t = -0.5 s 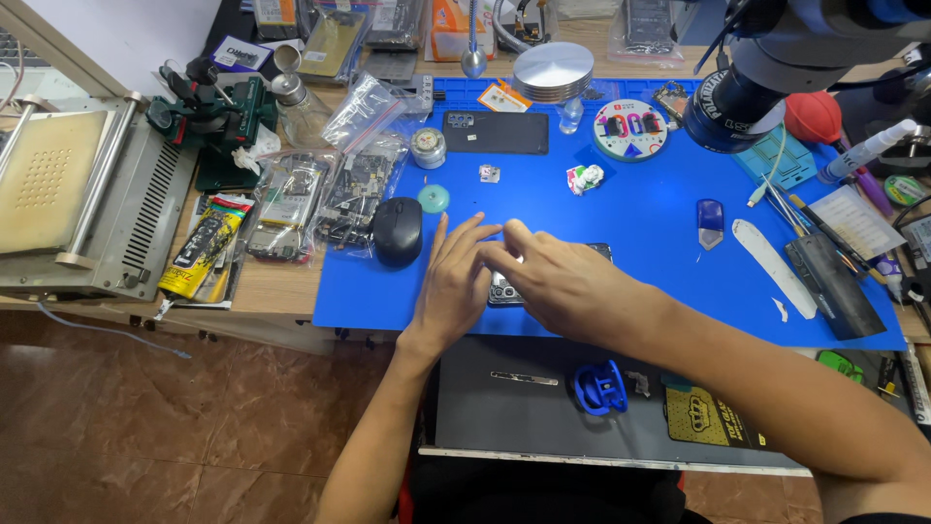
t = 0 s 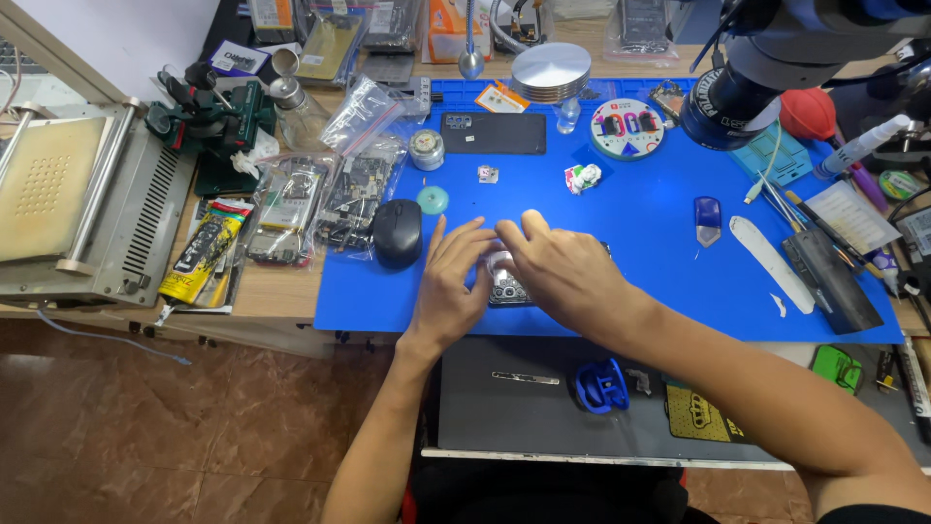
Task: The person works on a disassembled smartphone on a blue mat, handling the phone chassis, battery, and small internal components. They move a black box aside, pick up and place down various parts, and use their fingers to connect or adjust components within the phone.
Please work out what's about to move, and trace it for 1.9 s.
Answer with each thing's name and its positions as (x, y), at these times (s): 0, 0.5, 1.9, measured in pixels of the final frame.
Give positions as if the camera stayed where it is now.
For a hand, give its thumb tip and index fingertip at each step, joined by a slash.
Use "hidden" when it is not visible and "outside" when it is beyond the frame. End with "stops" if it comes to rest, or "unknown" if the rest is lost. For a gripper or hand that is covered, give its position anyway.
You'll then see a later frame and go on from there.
left hand: (489, 272)/(504, 251) (542, 300)/(534, 278) (472, 270)/(504, 245)
right hand: (521, 267)/(508, 240) (548, 277)/(544, 269) (535, 282)/(540, 274)

